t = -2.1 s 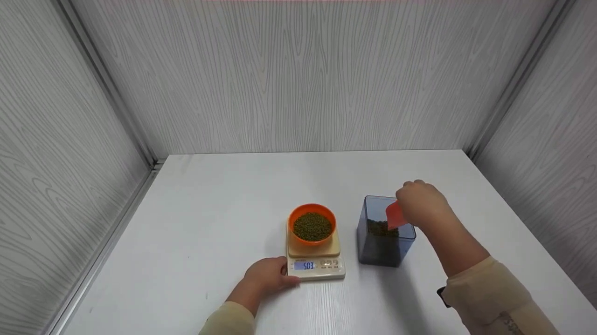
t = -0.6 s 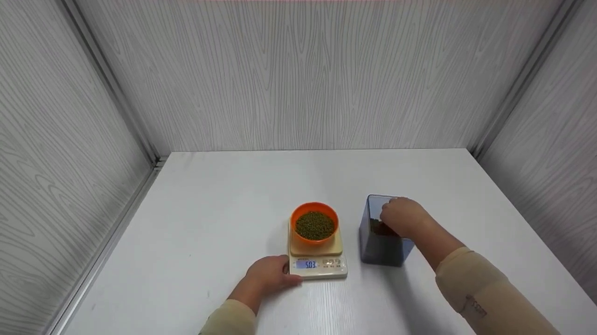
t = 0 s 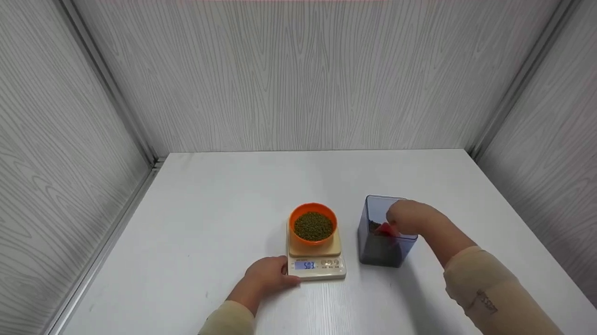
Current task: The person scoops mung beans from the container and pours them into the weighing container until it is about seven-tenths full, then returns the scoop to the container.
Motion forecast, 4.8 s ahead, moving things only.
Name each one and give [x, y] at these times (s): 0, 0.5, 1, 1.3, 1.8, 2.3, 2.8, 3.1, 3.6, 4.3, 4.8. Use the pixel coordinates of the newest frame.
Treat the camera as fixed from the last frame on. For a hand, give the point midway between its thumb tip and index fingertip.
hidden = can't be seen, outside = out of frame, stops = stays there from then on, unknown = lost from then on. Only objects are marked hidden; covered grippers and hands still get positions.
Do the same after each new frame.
red plastic scoop: [386, 230] [380, 230] [379, 230] [378, 230] [380, 229] [382, 226] [385, 226] [388, 225] [393, 221] [395, 217] [372, 206]
right hand: [393, 224] [385, 227] [384, 227] [384, 227] [386, 225] [394, 220] [399, 221] [404, 220] [410, 219] [411, 215] [390, 205]

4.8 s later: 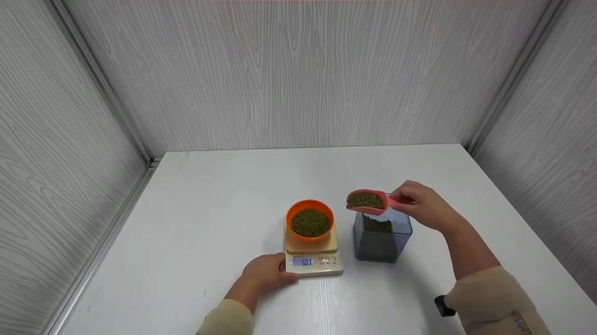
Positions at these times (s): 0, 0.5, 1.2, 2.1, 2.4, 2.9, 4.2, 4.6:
red plastic scoop: [368, 202] [346, 207] [343, 211] [335, 213] [331, 214] [329, 214] [322, 208] [324, 206]
right hand: [386, 200] [362, 203] [357, 207] [348, 207] [345, 207] [342, 208] [335, 202] [338, 202]

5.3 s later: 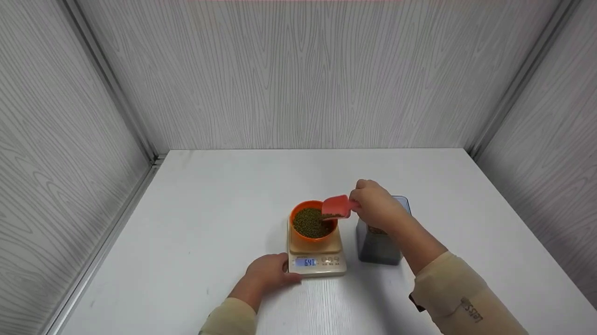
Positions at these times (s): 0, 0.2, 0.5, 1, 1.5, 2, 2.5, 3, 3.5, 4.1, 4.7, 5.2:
red plastic scoop: [336, 207] [337, 209] [336, 210] [337, 205] [358, 195] [392, 197] [383, 222] [380, 228] [380, 229] [382, 223] [387, 221] [391, 220]
right hand: [349, 202] [349, 202] [348, 201] [351, 196] [375, 190] [408, 190] [395, 211] [385, 220] [383, 225] [390, 216] [399, 214] [407, 215]

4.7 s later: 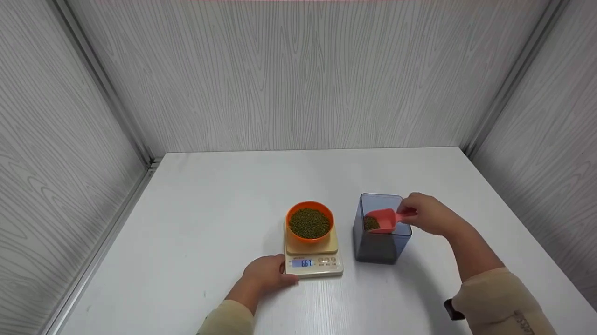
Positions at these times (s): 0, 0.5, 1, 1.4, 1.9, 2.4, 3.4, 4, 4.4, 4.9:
red plastic scoop: [382, 221] [387, 219] [393, 217] [385, 205] [352, 210] [340, 215] [329, 207] [323, 207] [351, 190] [387, 205]
right hand: [394, 213] [403, 214] [407, 213] [399, 203] [367, 205] [354, 208] [341, 202] [339, 199] [367, 189] [402, 196]

